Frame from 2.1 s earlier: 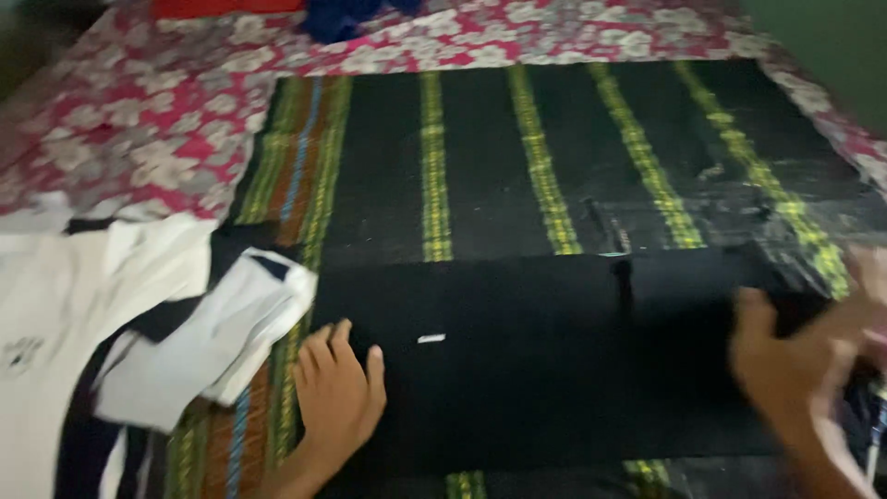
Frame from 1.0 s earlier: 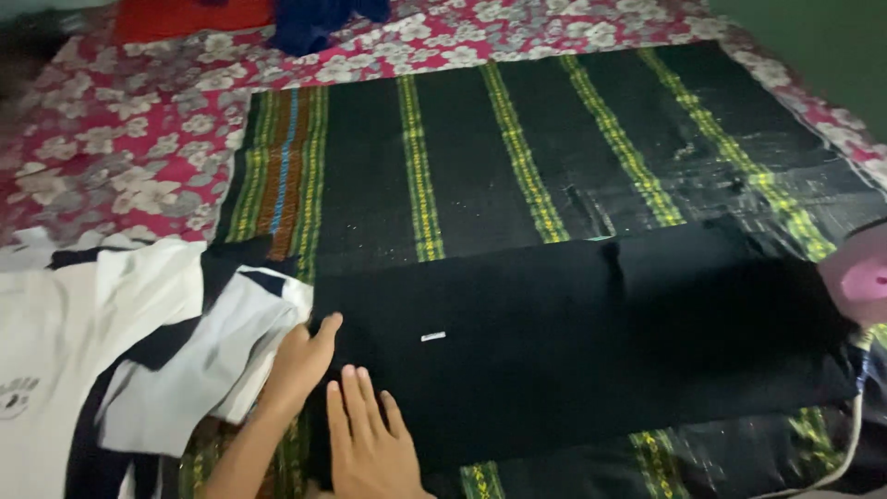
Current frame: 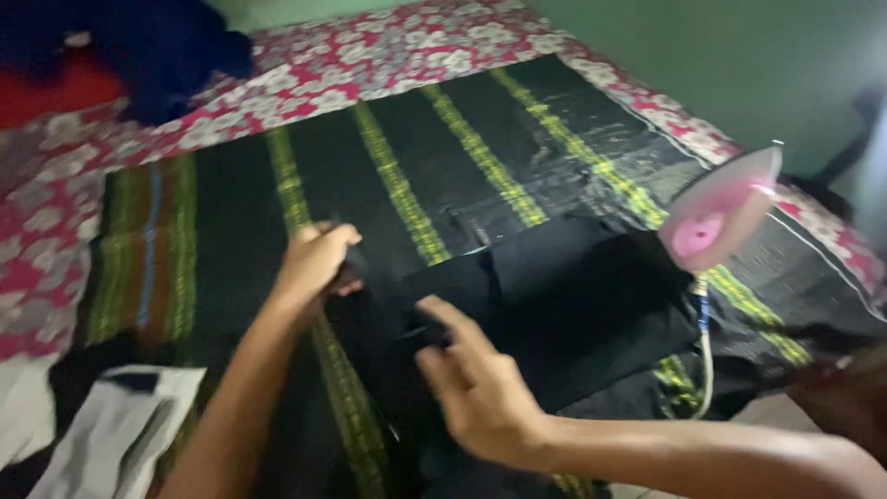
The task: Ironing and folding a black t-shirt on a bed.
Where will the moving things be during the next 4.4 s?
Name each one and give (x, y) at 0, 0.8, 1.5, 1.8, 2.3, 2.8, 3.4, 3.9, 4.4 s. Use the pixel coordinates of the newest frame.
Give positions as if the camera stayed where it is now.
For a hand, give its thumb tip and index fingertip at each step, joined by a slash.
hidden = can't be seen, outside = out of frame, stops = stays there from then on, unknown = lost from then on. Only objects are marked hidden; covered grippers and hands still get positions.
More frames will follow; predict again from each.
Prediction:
black printed t-shirt: (513, 326) (568, 304) (570, 304) (595, 306) (576, 320) (557, 318) (477, 312) (411, 313) (393, 331)
left hand: (355, 237)/(353, 250) (593, 203)/(566, 186) (579, 216)/(575, 214) (586, 233)/(573, 202) (481, 290)/(443, 267) (451, 294)/(430, 303) (345, 302)/(325, 310) (366, 344)/(300, 338) (367, 388)/(310, 367)
right hand: (428, 363)/(431, 306) (661, 298)/(666, 300) (674, 309)/(694, 317) (629, 287)/(640, 256) (566, 247)/(587, 210) (573, 234)/(607, 237) (491, 221)/(513, 219) (457, 271)/(478, 229) (621, 299)/(635, 273)

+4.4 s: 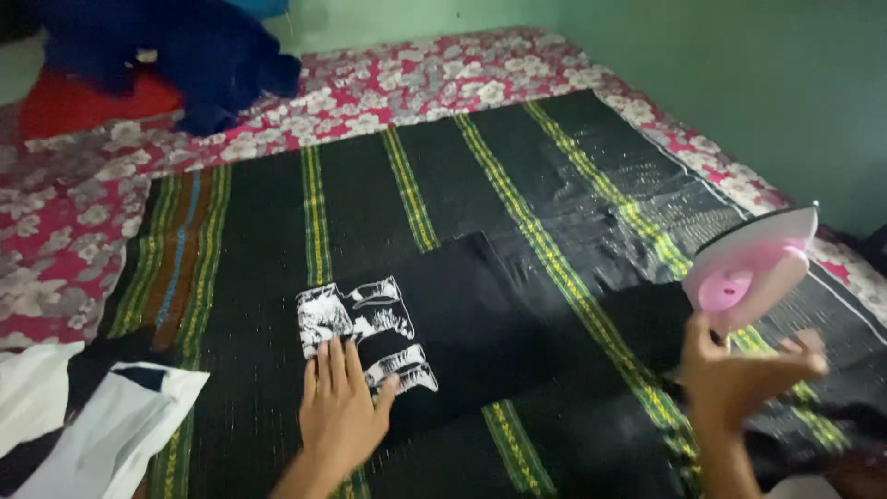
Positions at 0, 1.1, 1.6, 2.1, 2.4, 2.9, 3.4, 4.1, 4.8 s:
pink and white iron: (748, 270) (395, 388) (392, 403) (411, 399) (462, 380) (557, 360) (507, 362) (510, 312) (369, 326)
left hand: (394, 379)/(344, 349) (368, 398)/(350, 356) (369, 426)/(339, 360) (370, 435)/(341, 360) (369, 432)/(340, 359) (370, 435)/(343, 360) (363, 354)/(342, 311) (348, 337)/(333, 303) (343, 340)/(327, 286)
right hand: (665, 332)/(685, 307) (371, 346)/(391, 296) (372, 358)/(390, 311) (387, 360)/(402, 304) (444, 342)/(462, 291) (534, 314)/(542, 264) (487, 320)/(493, 273) (478, 269)/(488, 227) (349, 304)/(337, 248)

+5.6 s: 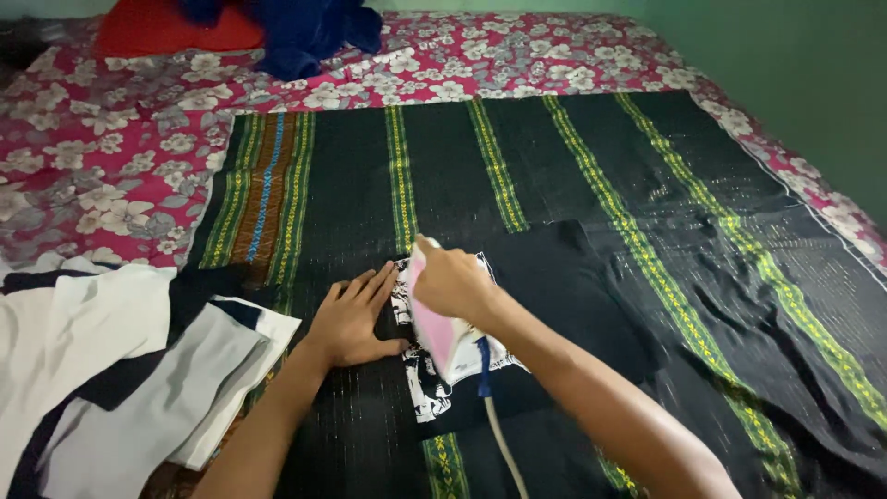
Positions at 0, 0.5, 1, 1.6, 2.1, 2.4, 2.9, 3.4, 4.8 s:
pink and white iron: (448, 316) (592, 281) (475, 298) (615, 273) (572, 368) (604, 373) (669, 387) (564, 381) (547, 408)
left hand: (406, 348)/(390, 269) (403, 352)/(391, 276) (400, 314)/(387, 269) (399, 318)/(388, 275) (437, 399)/(411, 307) (435, 404)/(410, 311) (433, 406)/(406, 310) (433, 407)/(404, 311) (431, 420)/(398, 336)
right hand: (429, 276)/(425, 230) (582, 248)/(574, 212) (468, 261)/(457, 220) (593, 230)/(587, 196) (558, 330)/(554, 281) (597, 328)/(596, 279) (641, 343)/(636, 296) (552, 345)/(544, 286) (531, 372)/(527, 310)

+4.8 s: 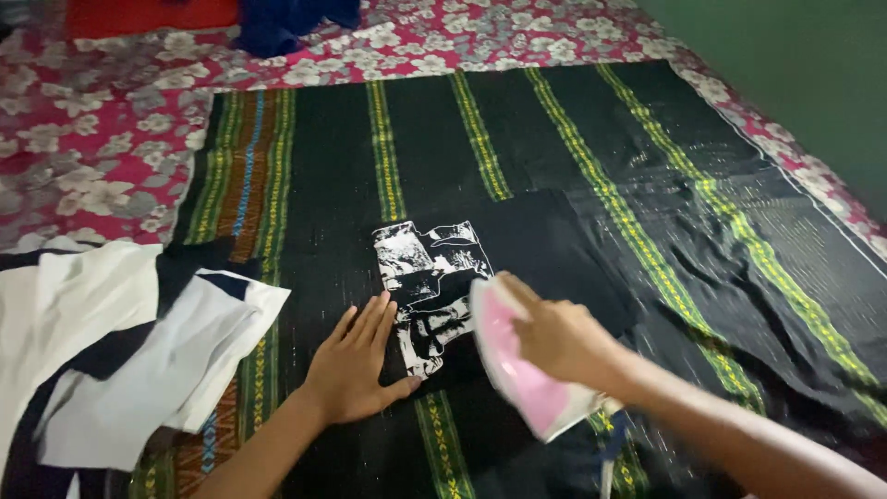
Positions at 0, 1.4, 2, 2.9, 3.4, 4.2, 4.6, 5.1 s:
black printed t-shirt: (496, 281) (485, 292) (486, 303) (491, 301) (486, 298) (476, 300) (483, 295) (487, 301)
pink and white iron: (529, 360) (671, 338) (613, 268) (534, 252) (643, 234) (699, 235) (717, 232) (717, 232)
left hand: (420, 377)/(387, 301) (514, 395)/(522, 366) (590, 365)/(590, 357) (377, 277)/(364, 243) (387, 280)/(357, 269) (386, 285)/(353, 285) (395, 268)/(372, 271) (417, 253)/(395, 256)
right hand: (514, 328)/(510, 270) (647, 294)/(646, 241) (599, 228)/(595, 181) (521, 219)/(516, 205) (637, 199)/(663, 161) (678, 263)/(739, 244) (644, 275)/(696, 228) (489, 225)/(479, 214)

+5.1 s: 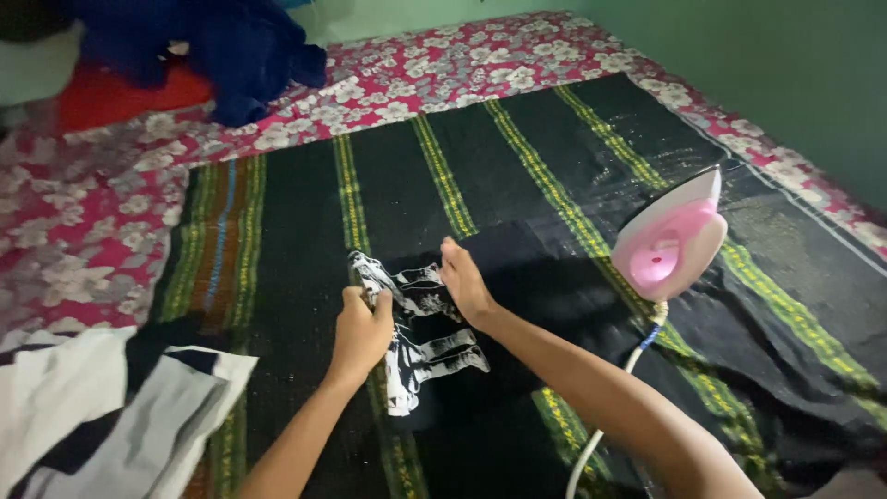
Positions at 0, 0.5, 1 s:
black printed t-shirt: (471, 326) (489, 297) (513, 305)
left hand: (387, 292)/(367, 297) (505, 240)/(481, 233) (570, 254)/(540, 245)
right hand: (459, 252)/(451, 241) (507, 362)/(528, 292) (575, 325)/(584, 334)

